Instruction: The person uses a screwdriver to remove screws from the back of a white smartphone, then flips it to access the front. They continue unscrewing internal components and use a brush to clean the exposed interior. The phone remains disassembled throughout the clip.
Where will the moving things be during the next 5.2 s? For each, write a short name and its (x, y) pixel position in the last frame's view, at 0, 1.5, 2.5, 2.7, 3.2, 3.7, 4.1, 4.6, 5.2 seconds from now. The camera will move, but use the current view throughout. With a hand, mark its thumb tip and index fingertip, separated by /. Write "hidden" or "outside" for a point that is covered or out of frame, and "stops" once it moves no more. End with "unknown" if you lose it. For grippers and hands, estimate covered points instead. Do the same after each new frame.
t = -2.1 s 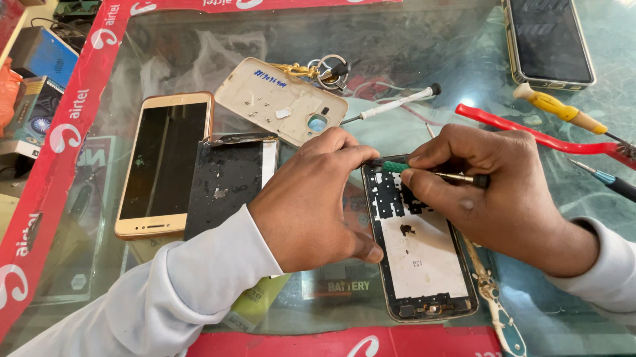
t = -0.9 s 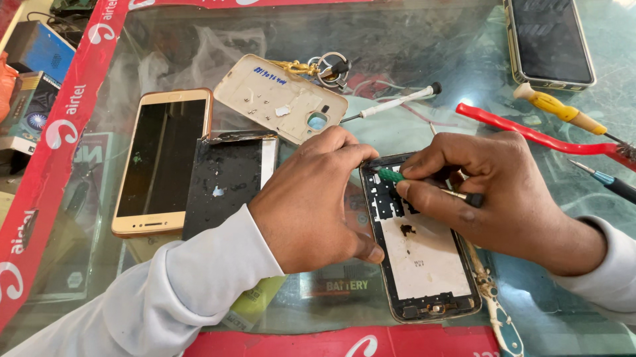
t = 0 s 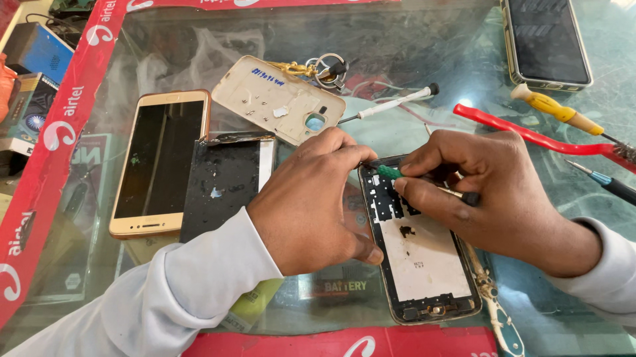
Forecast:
green-grip precision screwdriver: (421, 182) (433, 172) (427, 170) (428, 161) (441, 161) (432, 160) (429, 168) (433, 167) (432, 161)
disassembled phone frame with exposed interior: (418, 242) (422, 233) stops
left hand: (377, 261)/(376, 164) (395, 275)/(366, 148) (392, 277)/(368, 150) (391, 275)/(369, 150) (392, 267)/(356, 134) (391, 271)/(365, 148) stops
right hand: (409, 188)/(414, 179) (412, 183)/(416, 172) (410, 178)/(415, 168) (413, 173)/(418, 165) (425, 164)/(428, 155) (416, 171)/(419, 161) (413, 177)/(417, 168) (415, 175)/(420, 166) (414, 173)/(420, 166)

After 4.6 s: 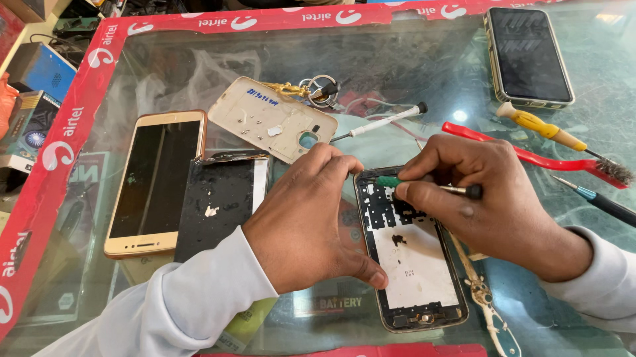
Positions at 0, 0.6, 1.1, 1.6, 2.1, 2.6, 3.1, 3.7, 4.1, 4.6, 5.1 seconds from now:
green-grip precision screwdriver: (422, 186) (422, 180) (420, 192) (424, 184) (420, 189) (419, 198) (420, 196) (423, 182) (422, 182) (428, 176) (433, 199)
left hand: (384, 293)/(353, 169) (382, 292)/(353, 169) (383, 295)/(354, 169) (386, 292)/(356, 167) (384, 289)/(356, 170) (378, 291)/(356, 169) (381, 290)/(356, 170) (385, 291)/(357, 170) (387, 292)/(359, 169) (382, 287)/(357, 170) (382, 305)/(368, 162)
right hand: (405, 194)/(410, 185) (405, 192)/(410, 185) (407, 204)/(411, 198) (408, 191)/(410, 186) (404, 198)/(409, 194) (402, 200)/(404, 198) (405, 196)/(408, 196) (411, 183)/(410, 188) (411, 187)/(409, 193) (416, 178)/(404, 162) (405, 211)/(398, 194)

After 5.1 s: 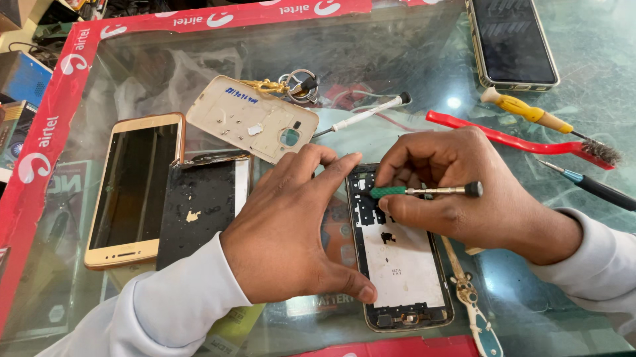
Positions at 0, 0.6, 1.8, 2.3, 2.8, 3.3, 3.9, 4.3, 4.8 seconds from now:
green-grip precision screwdriver: (418, 191) (411, 185) (410, 194) (410, 208) (406, 181) (408, 186) (410, 190) (414, 209) (409, 189)
right hand: (390, 206)/(382, 188) (380, 202)/(380, 191) (376, 214)/(377, 200) (378, 215)/(379, 201) (381, 202)/(380, 187) (377, 209)/(375, 198) (380, 215)/(381, 203) (375, 218)/(379, 207) (380, 209)/(383, 197)

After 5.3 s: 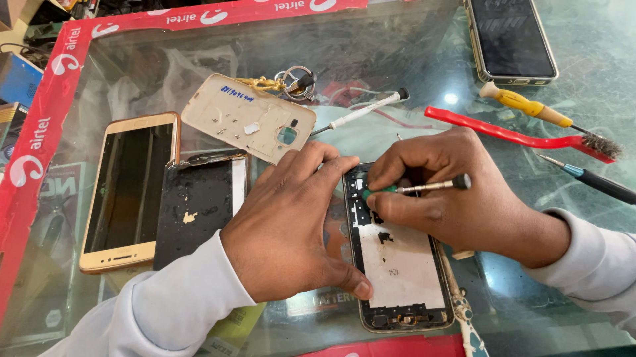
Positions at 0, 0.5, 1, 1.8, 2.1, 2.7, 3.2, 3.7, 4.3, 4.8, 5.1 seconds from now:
green-grip precision screwdriver: (412, 188) (412, 188) (412, 196) (406, 173) (406, 173) (410, 180) (413, 187) (416, 199) (417, 191) stops
right hand: (385, 211)/(385, 203) (377, 207)/(380, 198) (379, 212)/(386, 199) (375, 191)/(376, 179) (376, 192)/(377, 181) (375, 201)/(374, 189) (382, 210)/(382, 202) (378, 216)/(379, 207) (386, 211)/(383, 200) (377, 211)/(378, 200) (386, 210)/(384, 203)

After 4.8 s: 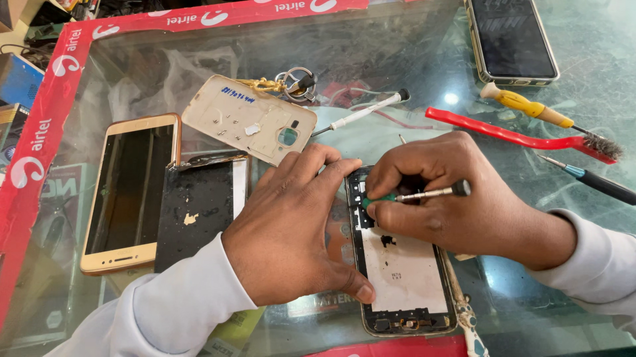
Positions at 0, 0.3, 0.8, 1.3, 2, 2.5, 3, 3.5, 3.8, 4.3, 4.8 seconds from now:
green-grip precision screwdriver: (411, 196) (416, 196) (418, 203) (417, 196) (417, 188) (416, 186) (413, 190) (413, 187) (419, 205) (418, 208) (420, 220)
right hand: (379, 214)/(379, 203) (387, 214)/(385, 207) (384, 216)/(385, 207) (380, 208)/(383, 200) (380, 202)/(380, 195) (380, 203)/(382, 195) (378, 203)/(383, 192) (383, 202)/(386, 194) (386, 218)/(391, 209) (383, 230)/(387, 216) (396, 247)/(391, 234)

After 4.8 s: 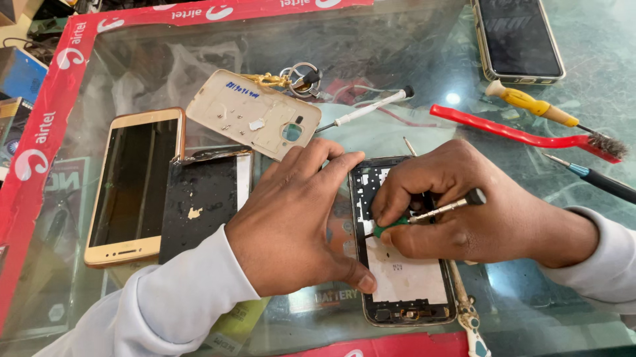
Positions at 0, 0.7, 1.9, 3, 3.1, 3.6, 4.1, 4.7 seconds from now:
green-grip precision screwdriver: (423, 216) (446, 226) (432, 236) (426, 215) (425, 217) (427, 227) (425, 229) (424, 222)
left hand: (370, 296)/(358, 156) (369, 310)/(350, 150) (367, 312)/(349, 151) (366, 308)/(351, 148) stops
right hand: (398, 242)/(394, 230) (405, 234)/(396, 214) (394, 253)/(397, 237) (391, 239)/(391, 229) (390, 239)/(390, 228) (389, 241)/(390, 228) (391, 233)/(395, 219) (388, 234)/(389, 223)

